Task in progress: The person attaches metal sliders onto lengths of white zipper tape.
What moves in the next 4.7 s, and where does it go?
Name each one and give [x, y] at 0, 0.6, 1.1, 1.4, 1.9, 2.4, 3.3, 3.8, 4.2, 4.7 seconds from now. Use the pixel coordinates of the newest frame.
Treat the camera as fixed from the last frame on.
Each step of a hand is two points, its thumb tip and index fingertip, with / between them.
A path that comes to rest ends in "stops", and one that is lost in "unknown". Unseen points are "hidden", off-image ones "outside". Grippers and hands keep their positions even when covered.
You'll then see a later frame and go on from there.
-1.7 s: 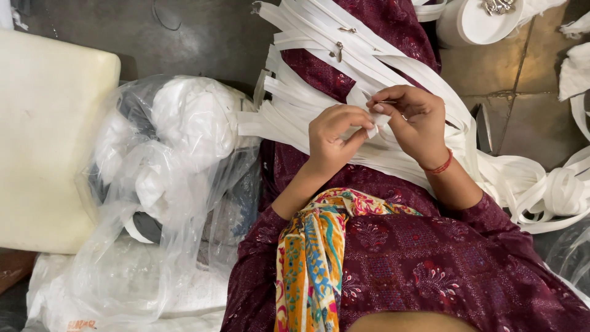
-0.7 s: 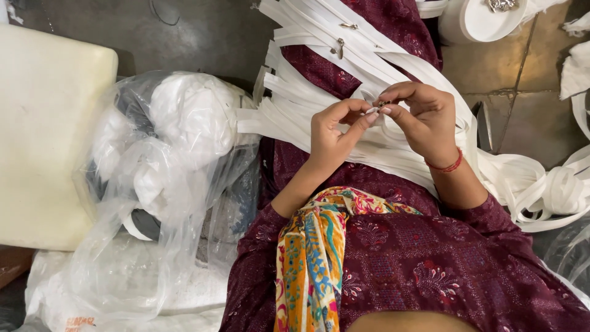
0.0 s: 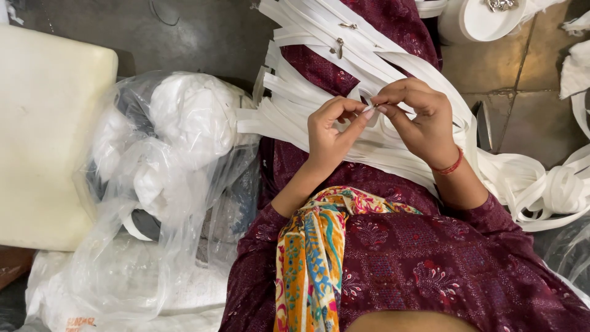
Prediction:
left hand: [369, 113]/[364, 111] [370, 113]/[366, 108] [370, 112]/[366, 109] [369, 113]/[365, 110] [369, 114]/[366, 110] [371, 115]/[369, 100] [376, 121]/[370, 119] [374, 122]/[373, 118] [372, 121]/[369, 116] [377, 124]/[372, 119]
right hand: [381, 107]/[377, 102] [382, 106]/[378, 101] [383, 108]/[378, 103] [383, 108]/[378, 103] [383, 110]/[377, 104] [381, 111]/[383, 100] [380, 120]/[379, 112] [381, 120]/[380, 112] [387, 118]/[385, 109] [388, 116]/[382, 108]

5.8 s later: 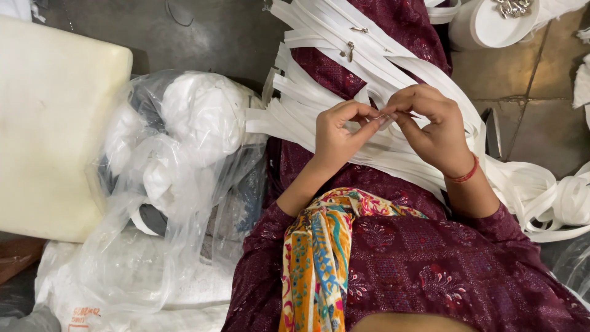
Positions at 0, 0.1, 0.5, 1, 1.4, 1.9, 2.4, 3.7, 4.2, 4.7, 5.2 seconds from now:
white zipper tape: [371, 101] [371, 102] [370, 102] [372, 102] [374, 104] [387, 110] [386, 109] [387, 122] stops
white lid holding metal sliders: [506, 18] [506, 18] [506, 18] [506, 18] [506, 18] [506, 18] [504, 26] [403, 78] stops
white plastic jar: [476, 26] [476, 26] [476, 26] [476, 26] [476, 26] [476, 26] [476, 26] [476, 26] [489, 28] [488, 64] [490, 23]
right hand: [394, 115]/[388, 111] [396, 116]/[387, 110] [395, 117]/[386, 113] [396, 115]/[392, 113] [401, 110]/[398, 106] [502, 60]/[502, 55] [524, 34]/[525, 51] [459, 47]/[452, 46] [459, 53]/[479, 38] [465, 100]/[476, 88] [486, 45]/[498, 31]

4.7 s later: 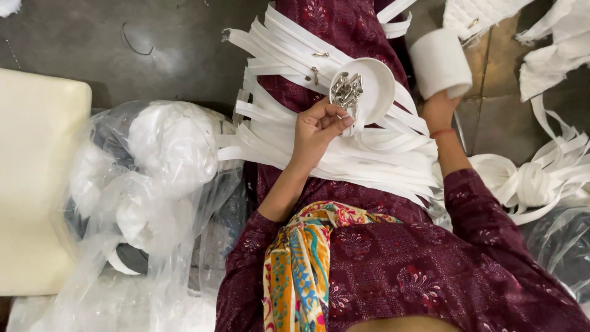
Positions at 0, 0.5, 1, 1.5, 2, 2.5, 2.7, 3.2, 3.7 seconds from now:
white plastic jar: [440, 64] [433, 29] [434, 31] [436, 70] [440, 25] [435, 26] [434, 28] [438, 36] [416, 37]
right hand: [425, 97]/[433, 86] [433, 48]/[442, 35] [439, 36]/[446, 32] [418, 98]/[429, 90] [428, 50]/[433, 39] [417, 47]/[431, 17] [413, 55]/[431, 26] [426, 71]/[427, 63] [483, 17]/[486, 28]

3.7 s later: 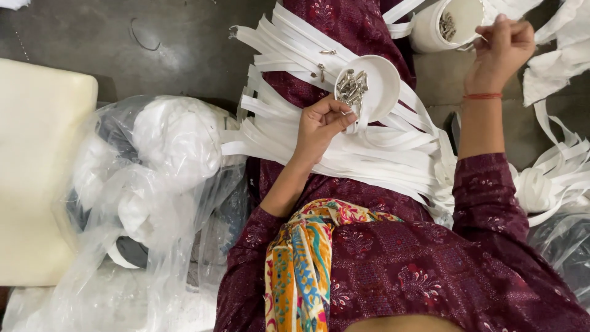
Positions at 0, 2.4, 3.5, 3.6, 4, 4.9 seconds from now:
white zipper tape: [360, 126] [325, 101] [346, 115] [349, 113] [349, 114] [351, 120]
metal zipper slider: hidden hidden hidden hidden [377, 108] [369, 128]
left hand: [352, 118]/[349, 112] [300, 115]/[298, 110] [345, 126]/[340, 121] [349, 128]/[344, 122] [361, 136]/[359, 123] [366, 138]/[363, 131]
right hand: [493, 18]/[496, 30] outside [436, 183]/[459, 178] [410, 104]/[414, 77] [386, 100]/[379, 89] [372, 128]/[367, 121]

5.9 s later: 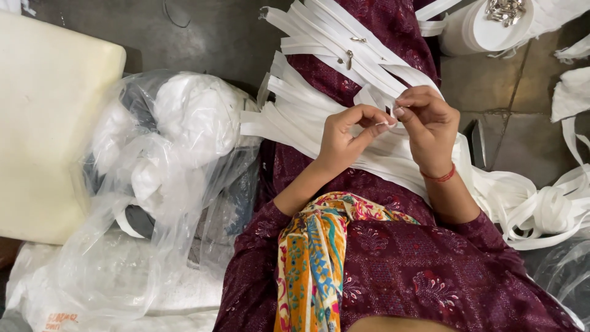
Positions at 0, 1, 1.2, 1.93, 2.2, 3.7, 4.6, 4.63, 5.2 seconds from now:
metal zipper slider: [395, 112] [390, 121] [389, 119] [386, 116] [382, 114] [373, 115] [370, 118] stops
left hand: [387, 126]/[385, 122] [385, 125]/[381, 119] [385, 124]/[380, 119] [384, 122]/[375, 115] [384, 121]/[383, 104] [372, 118]/[374, 108] [377, 121]/[377, 112] stops
right hand: [399, 110]/[402, 103] [394, 119]/[390, 115] [393, 119]/[389, 115] [391, 119]/[388, 114] [389, 117]/[399, 100] [383, 123]/[388, 119] [381, 120]/[390, 118] [381, 121]/[390, 119] [384, 124]/[387, 119]

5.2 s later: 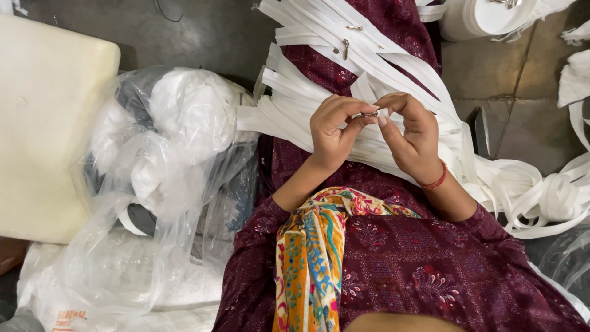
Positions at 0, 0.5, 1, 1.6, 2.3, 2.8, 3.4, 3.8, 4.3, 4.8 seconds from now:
metal zipper slider: [369, 114] [370, 116] [369, 116] [377, 112] [376, 116] [372, 111] [377, 119] [371, 121] [373, 123] [374, 129]
left hand: [375, 117]/[372, 107] [380, 121]/[377, 105] [377, 121]/[377, 109] [384, 133]/[372, 115] [379, 128]/[375, 118] [373, 115]/[377, 99] [372, 115]/[376, 105] [368, 118]/[368, 107] [370, 127]/[370, 116] [369, 126]/[366, 124]
right hand: [381, 119]/[384, 113] [383, 117]/[388, 114] [379, 116]/[384, 112] [385, 112]/[389, 107] [382, 113]/[386, 109] [382, 115]/[385, 110] [382, 117]/[384, 114] [378, 118]/[383, 112] [383, 120]/[383, 124] [380, 128]/[387, 144]

